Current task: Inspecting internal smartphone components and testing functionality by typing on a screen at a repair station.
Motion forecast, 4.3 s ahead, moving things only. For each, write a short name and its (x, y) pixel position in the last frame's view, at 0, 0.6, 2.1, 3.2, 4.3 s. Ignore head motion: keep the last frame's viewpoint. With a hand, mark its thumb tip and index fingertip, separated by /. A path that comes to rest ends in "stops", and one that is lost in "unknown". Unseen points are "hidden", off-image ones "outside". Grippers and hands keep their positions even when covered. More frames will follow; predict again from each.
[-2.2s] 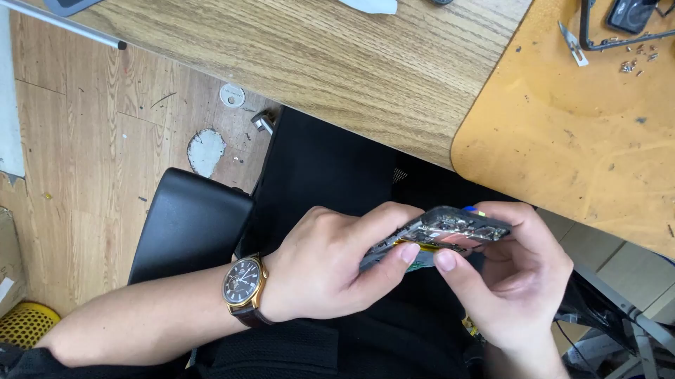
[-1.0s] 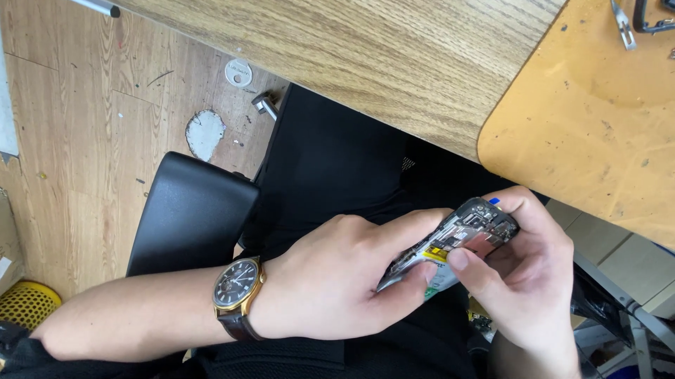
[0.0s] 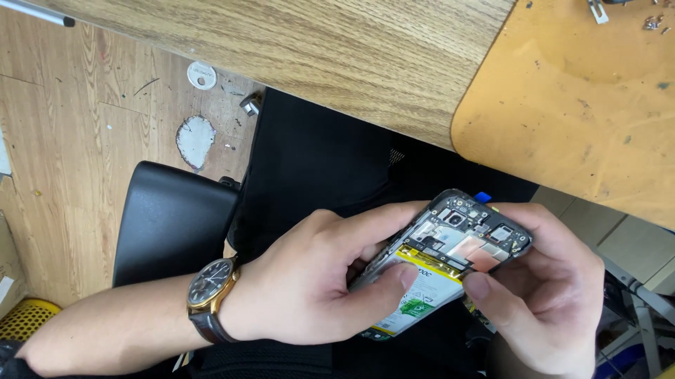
black OPPO phone with exposed back: (435, 261) (436, 258) (429, 262) (435, 254) (465, 273)
left hand: (408, 273)/(441, 212) (397, 272)/(444, 215) (410, 278)/(442, 213) (414, 264)/(447, 208) (420, 284)/(456, 250)
right hand: (466, 276)/(480, 214) (451, 273)/(464, 247) (449, 266)/(458, 233) (464, 270)/(479, 214) (475, 283)/(488, 264)

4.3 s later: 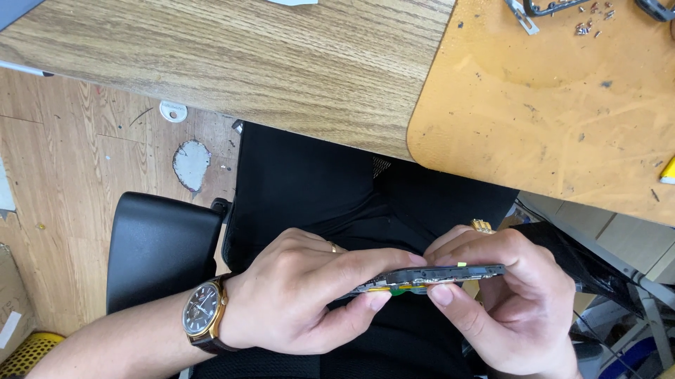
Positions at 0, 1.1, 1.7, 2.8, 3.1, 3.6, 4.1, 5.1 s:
black OPPO phone with exposed back: (422, 279) (385, 252) (388, 260) (405, 256) (410, 260) (403, 234) (411, 297) (408, 324)
left hand: (381, 293)/(410, 257) (376, 267)/(372, 227) (376, 277)/(375, 247) (371, 270)/(383, 247) (372, 271)/(382, 253) (362, 247)/(385, 210) (365, 301)/(371, 311) (370, 333)/(371, 336)
right hand: (434, 288)/(444, 268) (404, 265)/(412, 250) (387, 268)/(409, 262) (384, 262)/(416, 250) (382, 267)/(416, 255) (430, 243)/(450, 231) (436, 313)/(444, 277) (439, 336)/(442, 306)

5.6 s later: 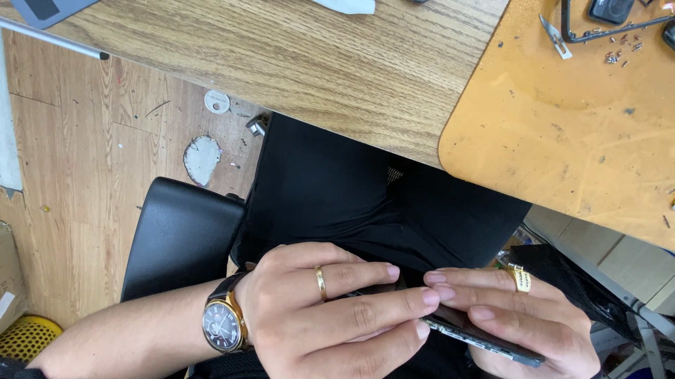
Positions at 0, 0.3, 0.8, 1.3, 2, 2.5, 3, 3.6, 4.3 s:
black OPPO phone with exposed back: (445, 321) (444, 318) (445, 317) (445, 315) (445, 316) (460, 275) (453, 269) (453, 243) (601, 188)
left hand: (415, 326)/(418, 329) (407, 324)/(417, 324) (417, 325)/(415, 323) (413, 325)/(415, 325) (409, 325)/(415, 324) (438, 341)/(450, 275) (391, 304)/(441, 204) (439, 290)/(444, 250) (456, 270)/(470, 225)
right hand: (471, 341)/(475, 311) (460, 328)/(474, 307) (449, 325)/(468, 307) (461, 328)/(469, 306) (453, 326)/(470, 305) (463, 286)/(478, 264) outside/(491, 247) (458, 285)/(429, 263) (583, 238)/(564, 221)

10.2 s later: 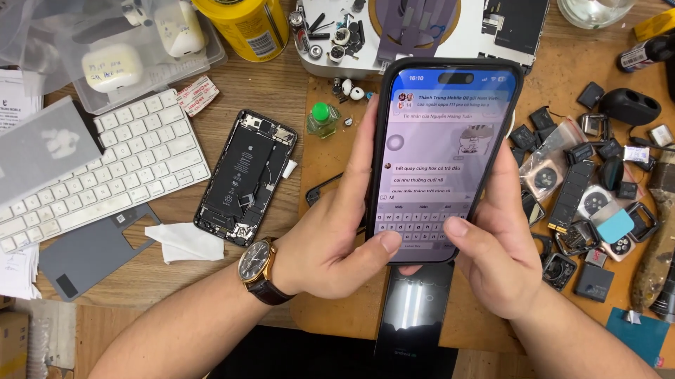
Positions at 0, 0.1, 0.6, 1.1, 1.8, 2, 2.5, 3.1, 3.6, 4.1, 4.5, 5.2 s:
left hand: (399, 232)/(370, 111) (402, 226)/(372, 111) (404, 227)/(365, 105) (402, 242)/(373, 117) (410, 232)/(371, 112) (414, 244)/(372, 109) (404, 236)/(373, 110) (397, 229)/(371, 108) (399, 235)/(370, 114) (403, 238)/(371, 113) (403, 225)/(370, 108) (403, 235)/(372, 116)
right hand: (452, 225)/(486, 126) (451, 219)/(486, 126) (435, 241)/(481, 129) (435, 239)/(483, 128) (448, 232)/(485, 128) (435, 245)/(486, 128) (433, 245)/(482, 127) (419, 250)/(488, 129) (434, 240)/(489, 130) (430, 239)/(485, 132) (428, 243)/(487, 133) (451, 240)/(484, 132)

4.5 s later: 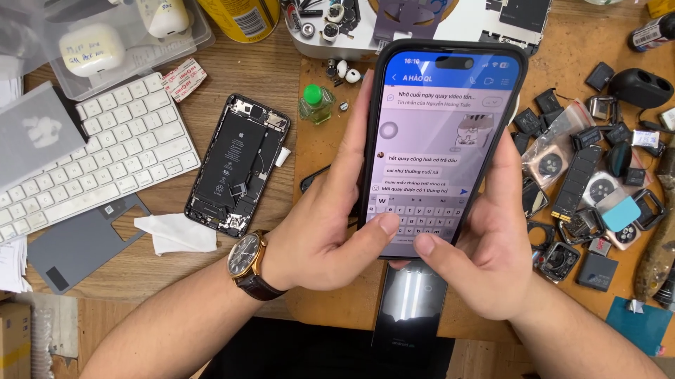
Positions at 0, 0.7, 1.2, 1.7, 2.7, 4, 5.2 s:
left hand: (399, 214)/(365, 88) (400, 225)/(366, 97) (390, 226)/(364, 94) (391, 225)/(369, 97) (402, 228)/(368, 95) (410, 218)/(362, 89) (399, 233)/(363, 92)
right hand: (427, 233)/(490, 115) (451, 230)/(487, 115) (422, 242)/(489, 118) (442, 233)/(493, 117) (421, 229)/(491, 114) (421, 237)/(488, 117) (446, 240)/(486, 113)

